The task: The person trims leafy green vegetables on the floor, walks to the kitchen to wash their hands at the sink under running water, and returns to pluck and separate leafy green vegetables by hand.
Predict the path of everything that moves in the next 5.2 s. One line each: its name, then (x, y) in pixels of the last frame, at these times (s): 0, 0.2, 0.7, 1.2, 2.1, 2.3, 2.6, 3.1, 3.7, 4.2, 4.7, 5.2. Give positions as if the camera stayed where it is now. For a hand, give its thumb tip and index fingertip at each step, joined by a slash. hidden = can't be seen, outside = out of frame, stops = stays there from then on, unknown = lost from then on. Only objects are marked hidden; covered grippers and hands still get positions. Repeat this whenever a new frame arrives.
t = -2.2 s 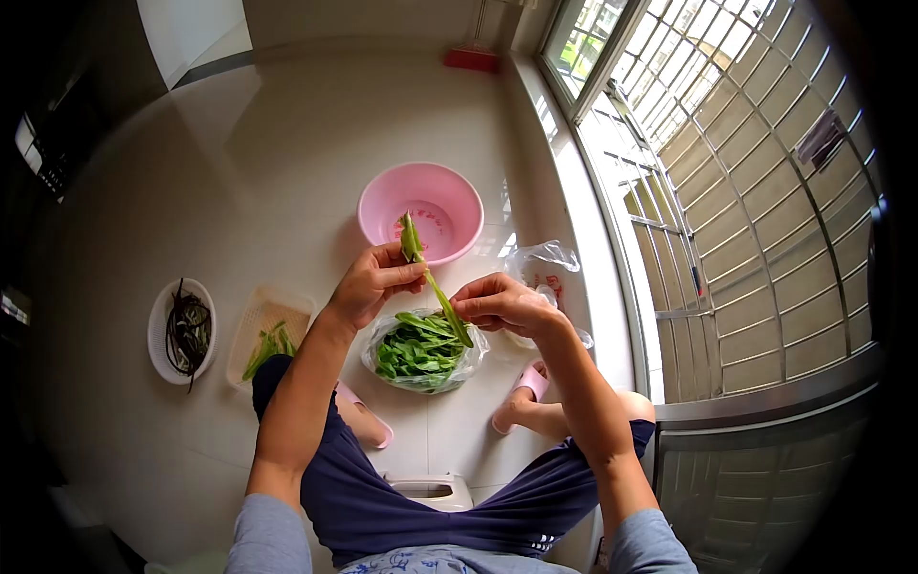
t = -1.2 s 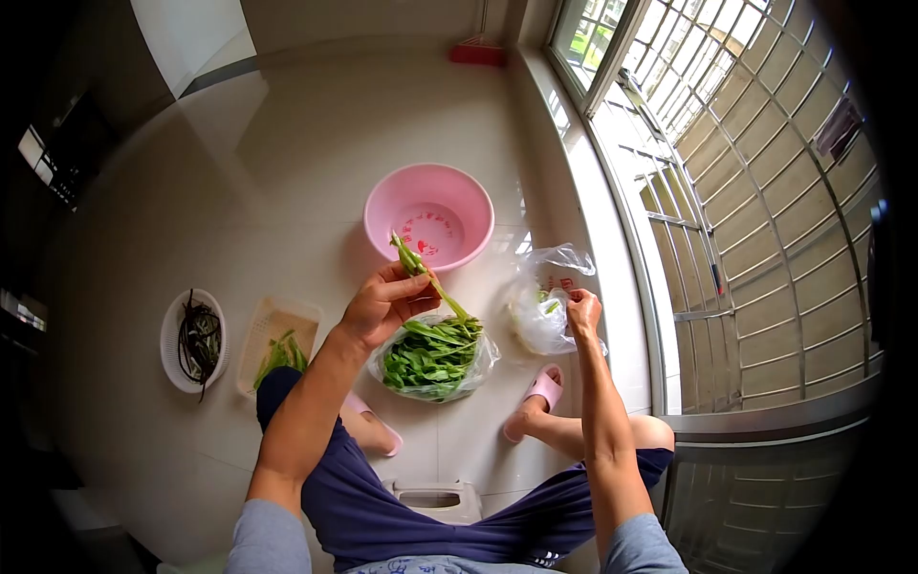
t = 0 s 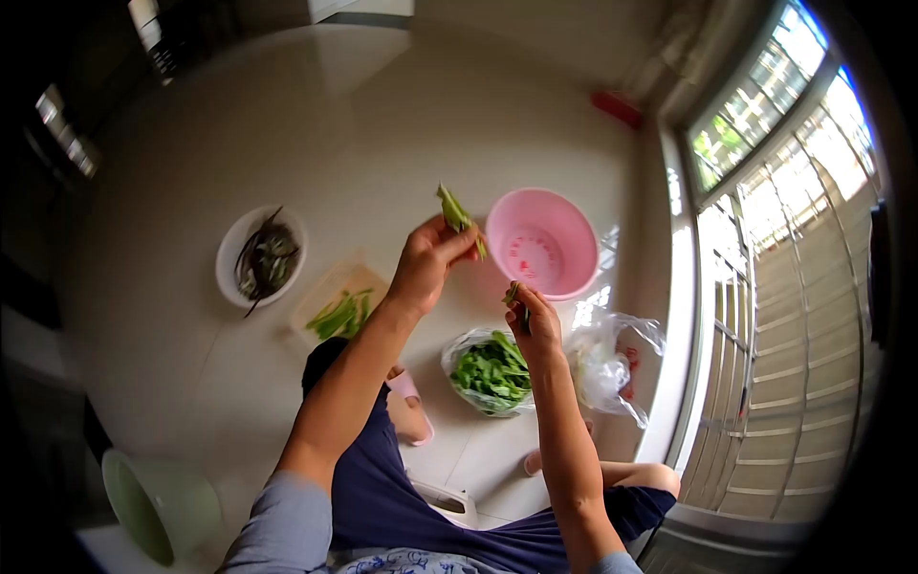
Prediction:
leafy green stalk: (458, 215) (350, 200) (341, 200) (344, 198) (612, 341) (663, 359) hidden hidden hidden hidden hidden hidden
green vegetable leaf: hidden hidden hidden hidden hidden hidden hidden hidden (322, 318) (320, 313) (375, 311) hidden
left hand: (470, 230)/(474, 228) (352, 215)/(356, 213) (339, 216)/(346, 214) (345, 215)/(350, 213) (489, 319)/(496, 282) (419, 240)/(429, 198) (325, 293)/(327, 291) (345, 310)/(344, 306) (348, 311)/(347, 307) (344, 303)/(341, 303) (408, 284)/(409, 281) (410, 288)/(411, 287)
right hand: (519, 287)/(514, 285) (410, 287)/(412, 284) (360, 275)/(362, 254) (350, 268)/(354, 251) (637, 349)/(633, 343) (674, 373)/(673, 369) (644, 374)/(645, 367) (549, 376)/(543, 372) (532, 376)/(526, 370) (507, 360)/(503, 355) (416, 293)/(415, 284) (525, 310)/(524, 305)

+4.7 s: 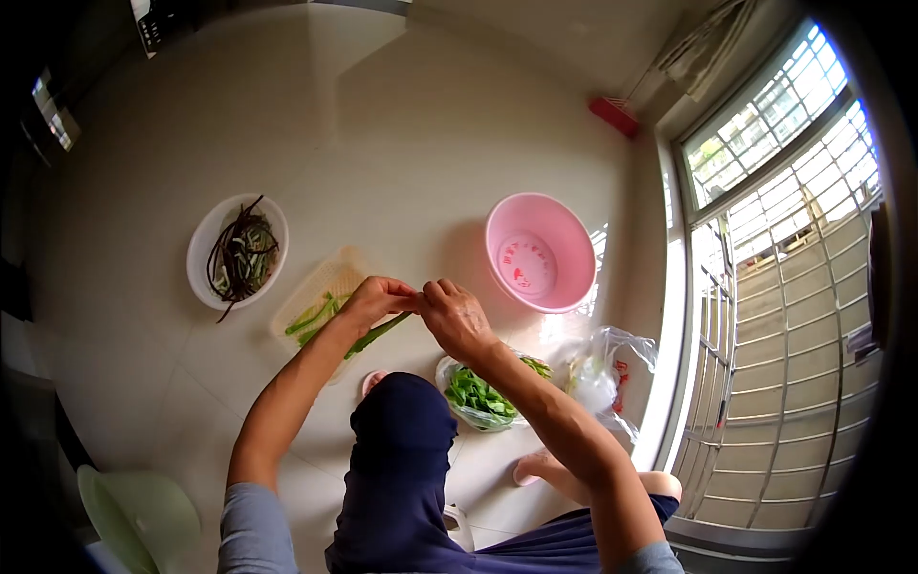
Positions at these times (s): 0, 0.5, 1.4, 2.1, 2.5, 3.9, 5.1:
leafy green stalk: hidden hidden hidden hidden (543, 355) (585, 427) (595, 454)
left hand: (416, 301)/(416, 297) (416, 305)/(416, 303) (322, 334)/(317, 320) (459, 265)/(467, 246) (559, 366)/(563, 353) (586, 408)/(588, 406) (598, 436)/(596, 435)
right hand: (428, 314)/(426, 304) (544, 335)/(544, 330) (526, 375)/(525, 375) (524, 384)/(522, 384) (547, 386)/(545, 384) (619, 419)/(614, 405) (613, 438)/(594, 450)

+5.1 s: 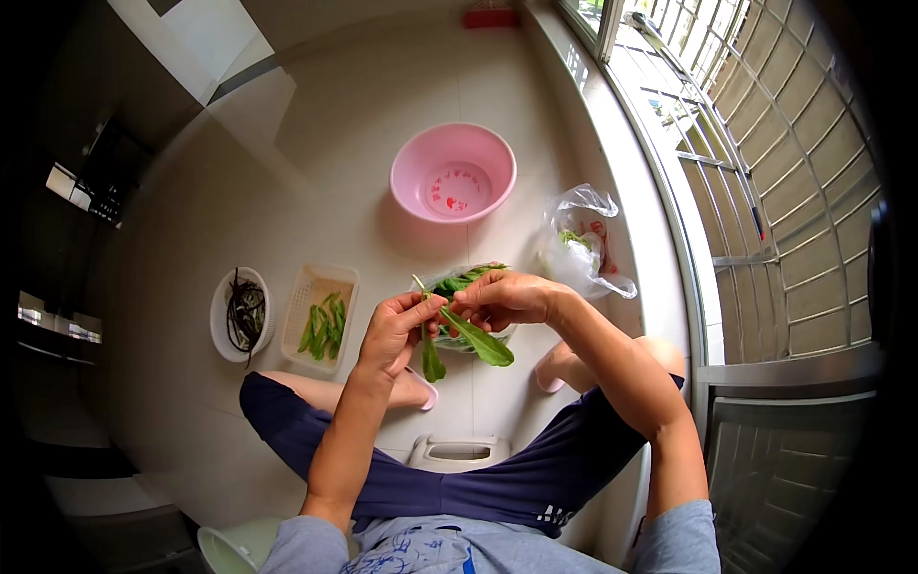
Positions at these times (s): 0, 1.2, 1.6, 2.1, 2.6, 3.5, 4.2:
leafy green stalk: (450, 321) (447, 322) (456, 325) (464, 320) (459, 350) (470, 348) (458, 349)
left hand: (437, 301)/(442, 301) (423, 282)/(432, 280) (422, 286)/(436, 282) (417, 297)/(424, 293) (423, 312)/(435, 310) (423, 317)/(429, 310) (419, 323)/(422, 315)
right hand: (458, 298)/(453, 319) (477, 263)/(475, 269) (448, 318)/(455, 306) (459, 312)/(462, 315) (454, 336)/(451, 338) (457, 319)/(455, 332) (446, 328)/(454, 344)

